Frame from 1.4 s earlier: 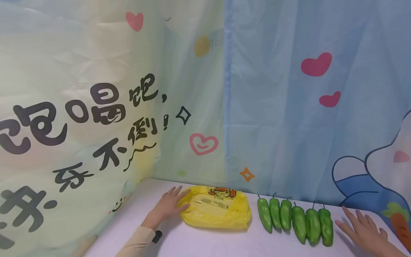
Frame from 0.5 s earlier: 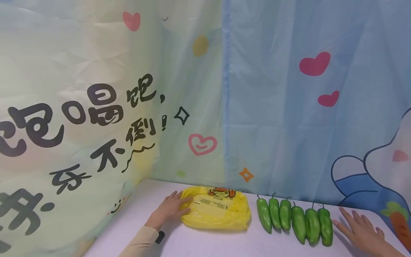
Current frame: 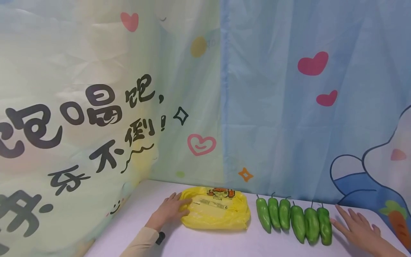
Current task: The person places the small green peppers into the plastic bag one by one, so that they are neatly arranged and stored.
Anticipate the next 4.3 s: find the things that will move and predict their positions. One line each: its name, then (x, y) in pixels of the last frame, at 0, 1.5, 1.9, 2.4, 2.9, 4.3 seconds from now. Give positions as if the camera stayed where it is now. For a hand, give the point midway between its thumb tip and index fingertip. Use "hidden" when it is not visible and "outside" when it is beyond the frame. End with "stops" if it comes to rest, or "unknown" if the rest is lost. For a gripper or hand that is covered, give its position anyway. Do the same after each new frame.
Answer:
green pepper: (325, 226) (325, 226) (326, 226) (327, 225) (327, 225) (330, 218)
right hand: (335, 213) (320, 220) (320, 221) (321, 223) (322, 223) (322, 215)

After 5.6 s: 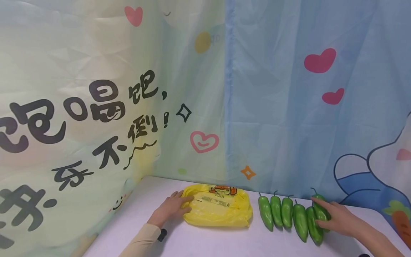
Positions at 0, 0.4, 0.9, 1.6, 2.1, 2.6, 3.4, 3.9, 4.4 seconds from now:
green pepper: (321, 211) (318, 210) (314, 209) (306, 209) (299, 206) (292, 204) (280, 200) (272, 199) (265, 199)
right hand: (314, 208) (311, 207) (307, 206) (300, 205) (295, 204) (287, 203) (276, 199) (268, 198) (261, 197)

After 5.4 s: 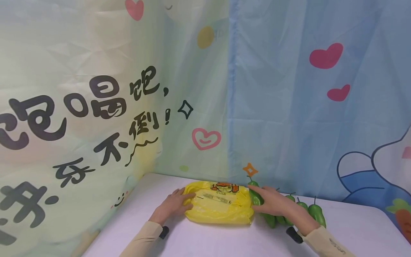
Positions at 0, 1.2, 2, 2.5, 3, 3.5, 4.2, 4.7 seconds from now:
green pepper: (256, 196) (240, 195) (230, 195) (224, 196) (216, 198) (209, 198) (204, 197) (202, 195)
right hand: (252, 195) (237, 194) (227, 192) (221, 193) (214, 196) (207, 195) (203, 194) (200, 193)

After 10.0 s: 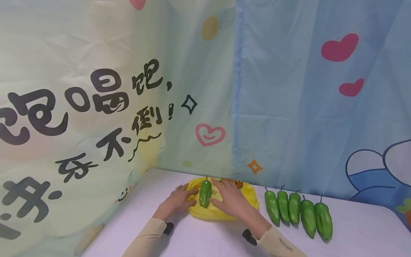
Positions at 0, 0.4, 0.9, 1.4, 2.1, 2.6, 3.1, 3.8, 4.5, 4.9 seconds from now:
right hand: (216, 188) (221, 187) (226, 186) (233, 188) (242, 192) (249, 194) (260, 195) (276, 199) (286, 201) (295, 202)

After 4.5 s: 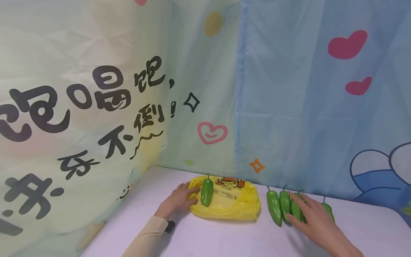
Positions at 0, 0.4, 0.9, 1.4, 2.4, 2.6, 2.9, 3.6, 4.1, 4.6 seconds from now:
right hand: (289, 201) (298, 202) (311, 204) (321, 211) (320, 215) (321, 214) (321, 213) (323, 213) (323, 209) (323, 206)

